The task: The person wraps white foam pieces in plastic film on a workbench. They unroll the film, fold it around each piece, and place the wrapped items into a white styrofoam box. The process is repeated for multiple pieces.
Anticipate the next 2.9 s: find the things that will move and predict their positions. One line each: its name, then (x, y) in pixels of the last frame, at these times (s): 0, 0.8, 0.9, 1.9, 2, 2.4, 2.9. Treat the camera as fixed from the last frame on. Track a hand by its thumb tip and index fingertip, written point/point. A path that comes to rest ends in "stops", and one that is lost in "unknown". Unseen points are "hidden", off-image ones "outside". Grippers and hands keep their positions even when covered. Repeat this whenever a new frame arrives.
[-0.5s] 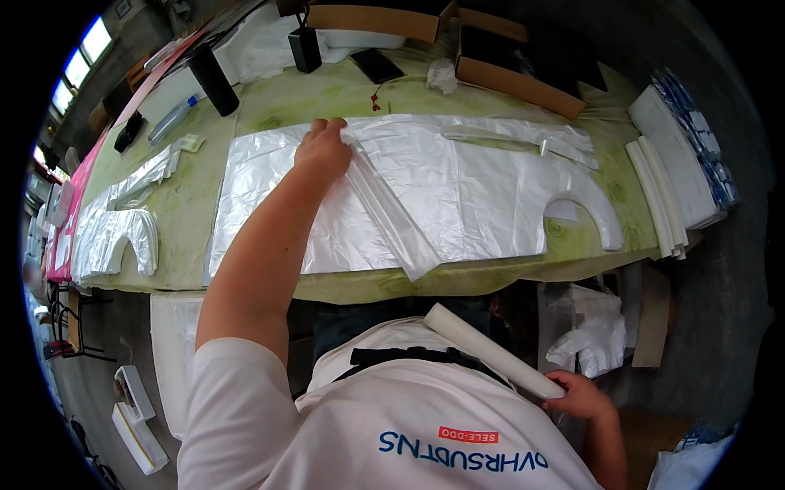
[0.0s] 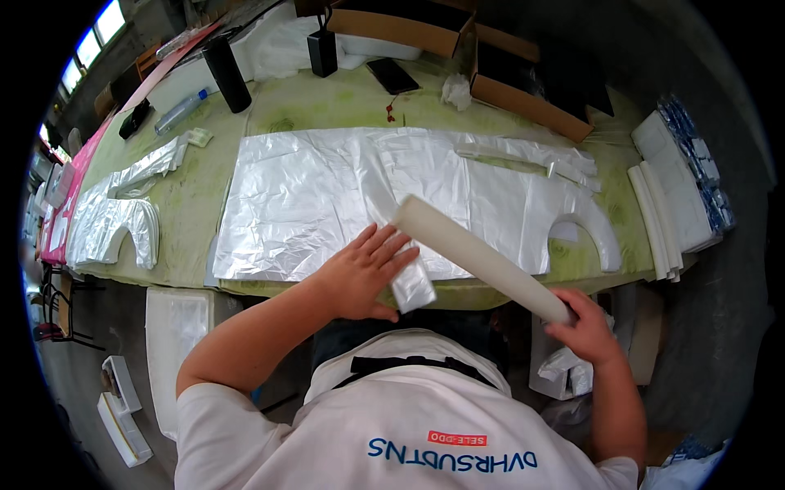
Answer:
white rolled tube: (486, 260) (464, 168) stops
folded white plastic film strip: (390, 223) (395, 240) (395, 240) (389, 228) (386, 230) (382, 237) (401, 255)
left hand: (397, 312)/(414, 249) (384, 304)/(414, 272) (387, 302)/(409, 262) (375, 260)/(363, 210) (374, 260)/(364, 211) (375, 259)/(372, 215) (388, 309)/(410, 252)
right hand: (547, 333)/(550, 295) (426, 297)/(415, 271) (421, 289)/(413, 270) (402, 248)/(416, 228) (401, 249)/(415, 232) (397, 251)/(404, 241) (415, 290)/(420, 278)

